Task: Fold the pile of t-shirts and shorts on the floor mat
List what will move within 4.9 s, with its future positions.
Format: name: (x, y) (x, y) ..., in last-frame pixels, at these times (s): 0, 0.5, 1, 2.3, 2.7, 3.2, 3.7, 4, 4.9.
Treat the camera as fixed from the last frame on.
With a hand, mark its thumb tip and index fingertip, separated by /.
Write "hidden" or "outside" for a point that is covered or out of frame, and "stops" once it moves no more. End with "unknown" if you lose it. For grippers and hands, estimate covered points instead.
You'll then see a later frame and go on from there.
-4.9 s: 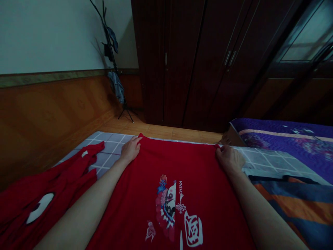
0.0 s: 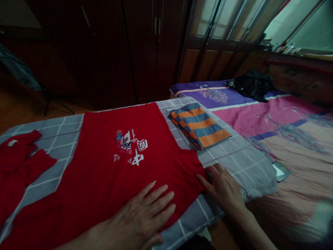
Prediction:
red t-shirt with white Chinese characters and mask print: (120, 165) (112, 157) (109, 157) (115, 155) (113, 154) (114, 155) (114, 155) (114, 155) (129, 156)
left hand: (160, 233)/(174, 209) (166, 245)/(177, 216) (170, 247)/(178, 216) (166, 234)/(176, 212) (167, 233)/(180, 210) (167, 234)/(178, 210) (155, 218)/(166, 204) (48, 198)/(59, 187) outside
right hand: (200, 174)/(205, 175) (204, 169)/(203, 169) (172, 187)/(164, 183) (200, 190)/(194, 185) (194, 190)/(185, 176) (167, 178)/(164, 156) (163, 180)/(154, 160) (147, 197)/(130, 176) (143, 203)/(124, 192)

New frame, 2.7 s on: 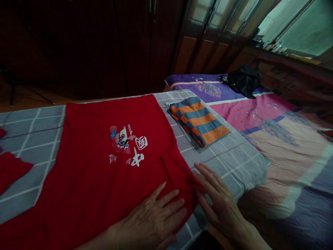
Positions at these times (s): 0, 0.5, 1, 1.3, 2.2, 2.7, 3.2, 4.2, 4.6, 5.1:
red t-shirt with white Chinese characters and mask print: (113, 163) (113, 162) (113, 162) (113, 162) (129, 158) (124, 161) (128, 159) (130, 156) stops
left hand: (177, 240)/(188, 213) (176, 240)/(185, 213) (165, 228)/(174, 210) (23, 224)/(39, 204) outside outside outside/(72, 228) (60, 200)/(74, 189) (57, 195)/(65, 191) (97, 194)/(94, 169)
right hand: (201, 191)/(191, 177) (171, 178)/(167, 155) (166, 181)/(157, 162) (152, 203)/(133, 183) (146, 208)/(126, 200) stops

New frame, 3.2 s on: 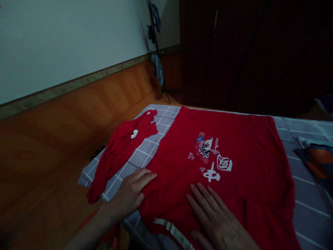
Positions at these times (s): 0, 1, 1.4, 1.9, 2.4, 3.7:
red t-shirt with white Chinese characters and mask print: (208, 168) (208, 167) (208, 168) (208, 168) (208, 168) (200, 173)
left hand: (142, 188)/(158, 177) (159, 158)/(165, 158) (159, 154)/(162, 155) (173, 172)/(179, 155) (174, 187)/(180, 159) (134, 202)/(152, 206)
right hand: (201, 227)/(188, 199) (201, 227)/(188, 198) (201, 226)/(188, 198) (200, 226)/(188, 198) (196, 234)/(188, 196) outside

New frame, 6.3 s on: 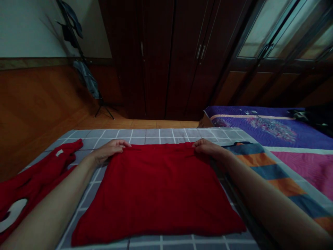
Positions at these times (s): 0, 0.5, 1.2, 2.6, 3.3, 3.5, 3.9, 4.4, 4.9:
left hand: (126, 151)/(131, 147) (128, 148)/(130, 144) (153, 167)/(157, 153) (157, 180)/(163, 159) (155, 180)/(160, 161) (155, 179)/(160, 157) stops
right hand: (197, 153)/(195, 154) (195, 149)/(192, 150) (188, 147)/(187, 138) (170, 176)/(164, 156) (175, 160)/(173, 154) (174, 160)/(172, 148) (170, 161)/(175, 146) (174, 165)/(182, 150) (177, 185)/(183, 165)

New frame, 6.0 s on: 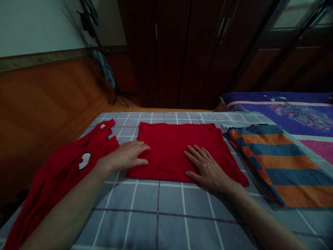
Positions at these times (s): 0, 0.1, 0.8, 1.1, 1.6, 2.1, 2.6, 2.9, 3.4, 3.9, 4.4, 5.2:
left hand: (148, 162)/(150, 153) (144, 159)/(143, 156) (133, 163)/(128, 164) (131, 167)/(128, 163) (133, 164)/(129, 158) (133, 161)/(131, 154) (139, 171)/(146, 158) (182, 170)/(184, 152) (168, 166)/(169, 147) (166, 148)/(162, 134) (163, 142)/(158, 130) (150, 169)/(151, 153)

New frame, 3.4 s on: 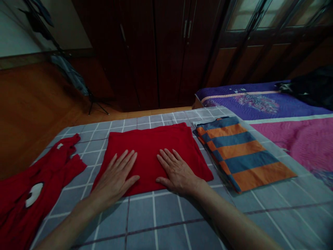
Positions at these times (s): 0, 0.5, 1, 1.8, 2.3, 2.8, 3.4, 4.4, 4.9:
red t-shirt with white Chinese characters and mask print: (151, 157) (151, 157) (151, 157) (156, 159) (121, 161) (118, 158) (122, 161) (129, 161) (128, 160)
left hand: (138, 177)/(138, 155) (137, 156)/(133, 142) (135, 150)/(129, 138) (113, 186)/(115, 168) (76, 169)/(85, 164) (86, 168)/(91, 163) (91, 176)/(93, 162) (94, 183)/(101, 163) (100, 186)/(102, 165)
right hand: (156, 181)/(157, 157) (156, 180)/(157, 156) (161, 169)/(161, 152) (196, 162)/(203, 168) (127, 146)/(134, 138) (99, 183)/(91, 174) (149, 179)/(138, 170) (110, 136)/(116, 137) (106, 152)/(106, 145)

